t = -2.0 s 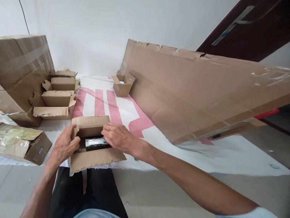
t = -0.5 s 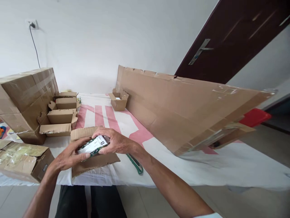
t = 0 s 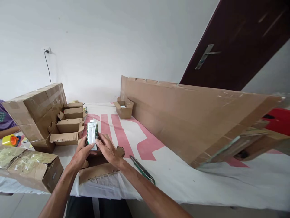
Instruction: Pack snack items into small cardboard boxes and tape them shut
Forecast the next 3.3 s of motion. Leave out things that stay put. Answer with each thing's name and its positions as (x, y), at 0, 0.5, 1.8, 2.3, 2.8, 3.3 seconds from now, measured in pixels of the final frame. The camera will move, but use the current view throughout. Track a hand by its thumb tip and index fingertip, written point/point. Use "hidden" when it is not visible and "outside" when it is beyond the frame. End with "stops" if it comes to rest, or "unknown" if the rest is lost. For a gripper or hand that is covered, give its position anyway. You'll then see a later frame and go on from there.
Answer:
green and white drink carton: (92, 135) (94, 131) (91, 129) (91, 127) (93, 126) (93, 145)
left hand: (95, 143)/(94, 135) (97, 138)/(95, 131) (96, 136)/(93, 131) (96, 135)/(94, 128) (97, 135)/(95, 125) (100, 155)/(96, 144)
right hand: (95, 140)/(91, 134) (96, 133)/(91, 128) (94, 132)/(90, 128) (94, 130)/(89, 125) (97, 131)/(93, 120) (98, 154)/(94, 137)

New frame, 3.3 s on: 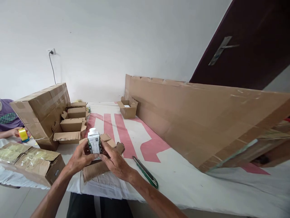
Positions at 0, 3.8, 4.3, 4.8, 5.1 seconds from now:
small open cardboard box: (99, 159) (104, 157) (89, 142) (75, 128) (74, 129)
green and white drink carton: (94, 144) (80, 126) (80, 126) hidden hidden
left hand: (101, 154)/(97, 143) (101, 165)/(96, 155) (82, 148)/(85, 143) (70, 135)/(69, 133) (65, 133)/(66, 129)

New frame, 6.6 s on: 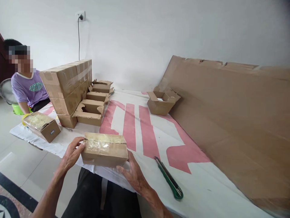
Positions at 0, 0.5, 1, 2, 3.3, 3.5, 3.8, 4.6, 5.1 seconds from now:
small cardboard box with yellowish tape: (105, 150) (108, 150) (110, 150) (110, 150) (111, 153) (111, 153) (111, 153) (110, 156) (111, 152)
green utility knife: (169, 179) (169, 179) (160, 171) (136, 149) (114, 144) (111, 144) (109, 143) (106, 140) (111, 138)
left hand: (84, 143)/(86, 140) (89, 143)/(90, 141) (94, 145)/(96, 139) (94, 146)/(96, 140) (93, 153)/(97, 143) (93, 153)/(97, 143) (93, 153)/(97, 143) (93, 153)/(99, 144) (93, 150)/(98, 143)
right hand: (118, 164)/(121, 147) (123, 162)/(124, 147) unknown

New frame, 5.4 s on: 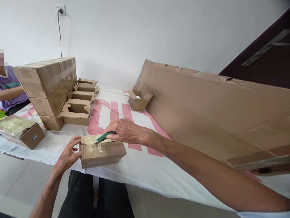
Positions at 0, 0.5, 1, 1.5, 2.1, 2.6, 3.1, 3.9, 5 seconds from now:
green utility knife: (105, 136) (109, 139) (125, 137) (143, 149) (151, 162) stops
left hand: (84, 152)/(88, 144) (85, 151)/(88, 144) (85, 151)/(89, 143) (86, 151)/(89, 139) (91, 161)/(87, 132) (88, 159)/(88, 133) (90, 156)/(91, 132) (89, 142)/(90, 136) (86, 144)/(85, 132)
right hand: (109, 136)/(113, 141) (112, 137)/(116, 142) (127, 136)/(130, 140) (146, 151)/(141, 145) (126, 147)/(123, 139) (117, 164)/(116, 133) (117, 162)/(114, 135) (123, 147)/(119, 135) (114, 155)/(115, 154)

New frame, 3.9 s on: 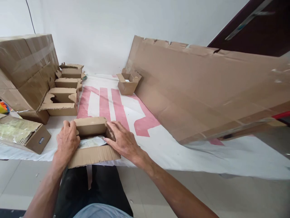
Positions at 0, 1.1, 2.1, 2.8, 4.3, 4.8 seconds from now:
white Super Meal snack pouch: (92, 142) (88, 145) (89, 139) (93, 124) (86, 106) (85, 110)
left hand: (74, 135)/(75, 129) (69, 138)/(69, 126) (76, 143)/(76, 132) (77, 140)/(73, 123) (78, 111)/(72, 94) (78, 115)/(74, 99)
right hand: (109, 135)/(105, 124) (101, 144)/(102, 143) (97, 136)/(96, 137) (104, 115)/(106, 119) (92, 109)/(92, 109) (93, 113)/(95, 112)

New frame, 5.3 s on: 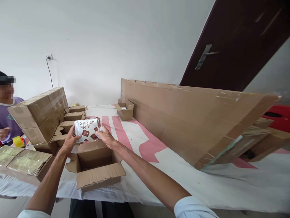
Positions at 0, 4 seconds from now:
small open cardboard box: (64, 131) (79, 122)
white Super Meal snack pouch: (88, 130) (107, 109)
left hand: (83, 135)/(79, 124) (82, 118)/(79, 117)
right hand: (93, 132)/(95, 131) (107, 110)/(109, 114)

